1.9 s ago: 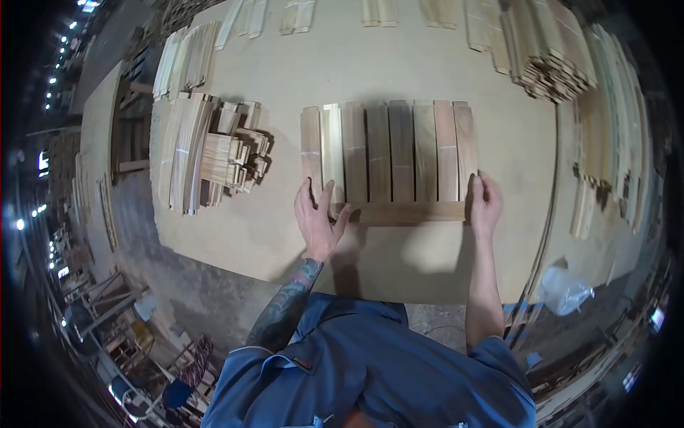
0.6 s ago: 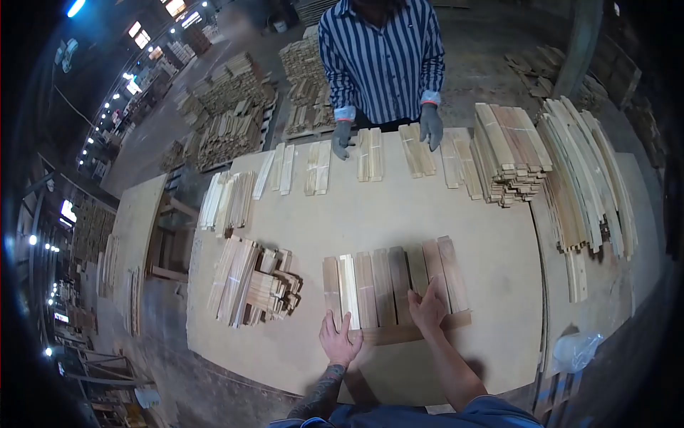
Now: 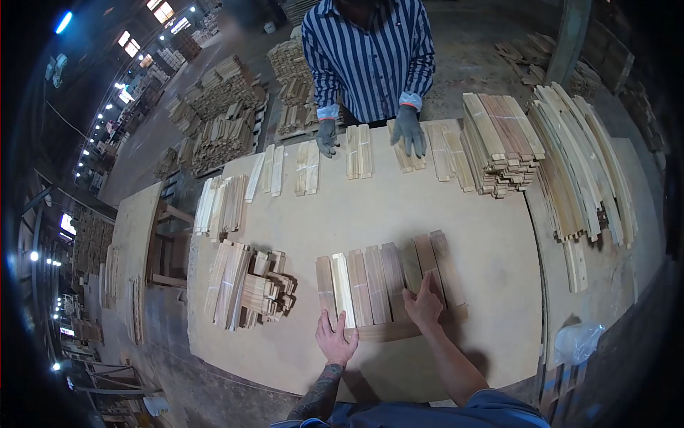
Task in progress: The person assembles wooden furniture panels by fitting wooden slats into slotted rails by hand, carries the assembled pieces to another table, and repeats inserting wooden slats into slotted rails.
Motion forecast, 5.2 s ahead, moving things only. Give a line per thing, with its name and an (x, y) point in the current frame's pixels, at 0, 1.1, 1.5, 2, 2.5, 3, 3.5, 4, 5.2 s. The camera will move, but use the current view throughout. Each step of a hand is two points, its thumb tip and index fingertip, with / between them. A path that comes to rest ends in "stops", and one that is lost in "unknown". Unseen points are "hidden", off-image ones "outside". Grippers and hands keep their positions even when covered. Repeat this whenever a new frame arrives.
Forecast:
reddish wooden slat: (427, 265) (427, 265) (427, 265) (427, 265) (427, 265) (426, 289) (428, 294) (431, 293) (439, 259)
pale yellowish wooden slat: hidden hidden hidden hidden hidden hidden (400, 216) (400, 216) (405, 238)
left hand: (356, 331)/(343, 313) (356, 302)/(337, 289) (355, 301)/(337, 288) (354, 302)/(334, 290) (354, 304)/(334, 289) (385, 313)/(370, 292) (418, 349)/(414, 316) (414, 349)/(415, 320) (332, 300)/(306, 290)
right hand: (406, 292)/(432, 273) (419, 293)/(430, 273) (425, 292)/(435, 278) (426, 297)/(435, 279) (428, 253)/(429, 237) (433, 253)/(431, 247) (424, 265)/(429, 258) (426, 261)/(431, 255) (403, 218)/(407, 220)

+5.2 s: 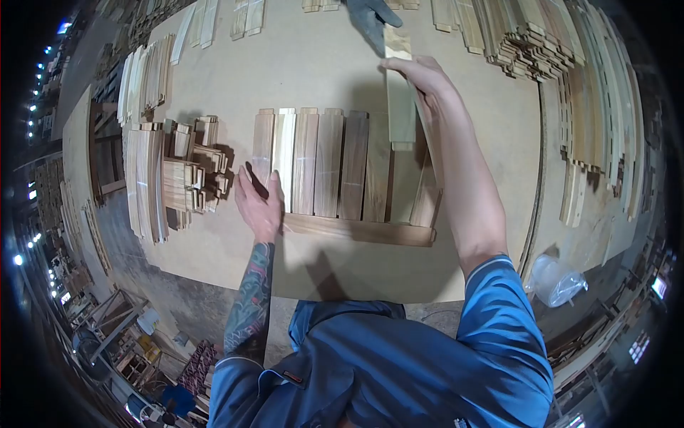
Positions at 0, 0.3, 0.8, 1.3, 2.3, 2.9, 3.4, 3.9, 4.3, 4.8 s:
slatted wooden panel: (342, 173) (344, 176) (344, 173) (344, 193) (311, 418) outside outside outside outside outside
reddish wooden slat: (427, 128) (439, 143) (432, 93) (432, 93) hidden hidden hidden hidden hidden hidden
pale yellowish wooden slat: (400, 91) (460, 117) (530, 144) (450, 244) outside outside outside outside outside outside
left hand: (276, 177)/(242, 165) (282, 175)/(245, 166) (281, 180)/(247, 171) (278, 192)/(268, 190) (312, 420)/(321, 417) outside outside outside outside outside
right hand: (384, 62)/(388, 67) (472, 83)/(473, 86) (532, 128)/(542, 136) (423, 212)/(447, 210) (291, 418)/(291, 415) outside outside outside outside outside

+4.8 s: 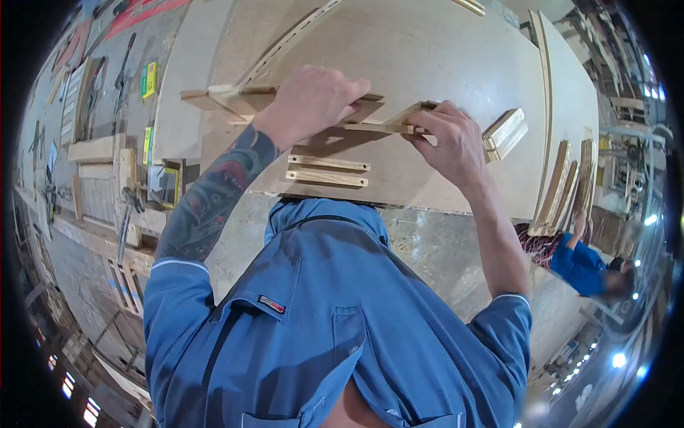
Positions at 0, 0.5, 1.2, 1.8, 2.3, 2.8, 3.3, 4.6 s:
slatted wooden panel: (262, 107) (245, 113) (239, 112) (267, 98) (218, 119) (252, 131) (171, 130) (182, 54)
pale yellowish wooden slat: (411, 120) (366, 113) (361, 109) (371, 102) (334, 113) (323, 126) (316, 135) (253, 81)
left hand: (357, 110)/(354, 91) (354, 106)/(358, 92) (357, 108)/(356, 96) (357, 110)/(358, 101) (330, 103)/(330, 98) (264, 142)/(275, 144) (258, 192)/(275, 181) (272, 128)/(253, 99)
right hand: (413, 136)/(410, 124) (397, 102)/(400, 92) (400, 100)/(406, 91) (397, 112)/(400, 101) (368, 127)/(354, 61) (428, 142)/(417, 121) (404, 188)/(377, 160) (362, 144)/(382, 134)

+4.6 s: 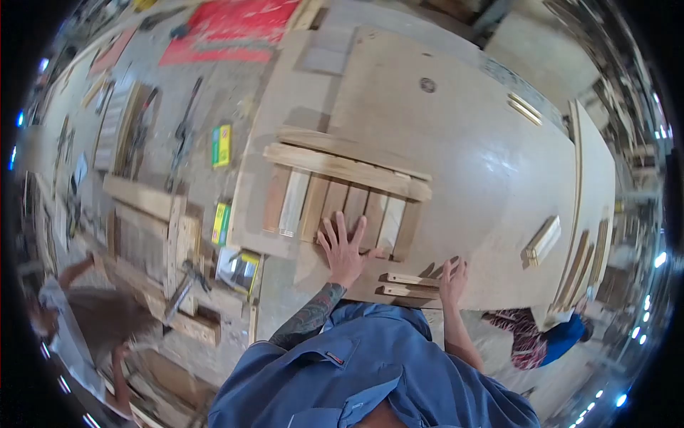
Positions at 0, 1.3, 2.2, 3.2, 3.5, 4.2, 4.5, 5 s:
slatted wooden panel: (347, 203) (256, 11) stops
pale yellowish wooden slat: (390, 225) (444, 118) hidden hidden hidden hidden hidden hidden
stack of pale wooden slats: (542, 241) (503, 205) (430, 218) (425, 220) (419, 217) (424, 213) (434, 216) (426, 208)
left hand: (378, 250)/(362, 218) (493, 227)/(479, 227) (379, 211)/(357, 196) (393, 216)/(371, 210) (377, 211)/(357, 203) (402, 248)/(390, 204) (418, 266)/(424, 233) (405, 260)/(416, 225)
right hand: (444, 263)/(459, 255) (492, 235)/(494, 235) (431, 226)/(447, 220) (452, 237)/(469, 236) (446, 235)/(461, 236) (437, 262)/(468, 229) (437, 266)/(458, 231) (539, 264)/(545, 259)

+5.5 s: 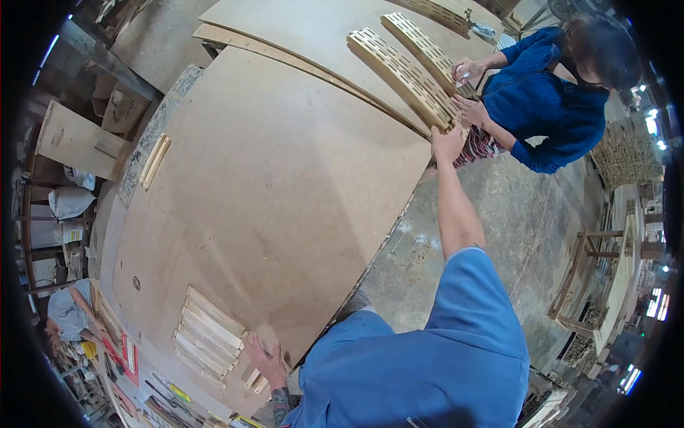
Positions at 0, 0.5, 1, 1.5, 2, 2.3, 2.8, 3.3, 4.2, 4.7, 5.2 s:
long slotted wooden rail: (398, 81) (330, 170) (158, 351) (154, 384) (256, 380) (260, 380) (249, 398) stops
curved slotted rail: (404, 77) (341, 165) (172, 343) (172, 356) stops
pale tenoned wooden slat: hidden hidden hidden (199, 369) (199, 369) (199, 369) (200, 381) (219, 403) hidden hidden hidden
pale tenoned wooden slat: hidden hidden hidden (200, 352) (200, 352) (200, 352) (200, 352) (200, 352) (208, 345) (219, 378) (228, 384)
left hand: (277, 344)/(254, 335) (317, 237)/(301, 229) (193, 366)/(190, 363) (177, 392)/(173, 387) (255, 392)/(249, 386) (246, 389)/(231, 381) (215, 393)/(212, 389) outside (207, 425)/(204, 420) outside/(191, 426) outside/(194, 422)
right hand: (433, 127)/(455, 121) (326, 237)/(348, 225) (293, 367)/(288, 353) (240, 398)/(222, 386) (272, 372)/(257, 368) (271, 371)/(253, 369) (222, 394)/(221, 381) (232, 409)/(229, 403) (181, 340)/(172, 329) (230, 406)/(228, 400) (234, 407)/(230, 403)

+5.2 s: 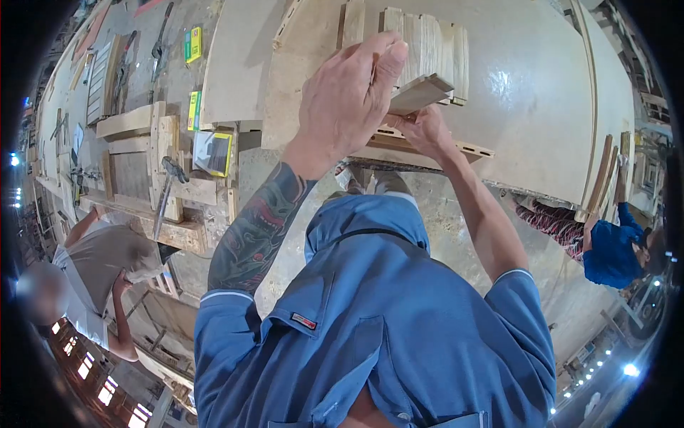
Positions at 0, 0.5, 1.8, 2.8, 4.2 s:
pale tenoned wooden slat: (392, 24) (392, 24) (392, 24) (438, 96) hidden
pale tenoned wooden slat: (412, 45) (412, 45) (412, 45) (412, 45) (377, 64)
left hand: (403, 50)/(392, 39) (421, 95)/(402, 73) (459, 96)/(430, 78) (435, 83)/(407, 72) (457, 101)/(421, 80)
right hand: (383, 117)/(380, 106) (380, 101)/(377, 93) (407, 125)/(400, 114) (405, 123)/(402, 114) (395, 101)/(394, 90)

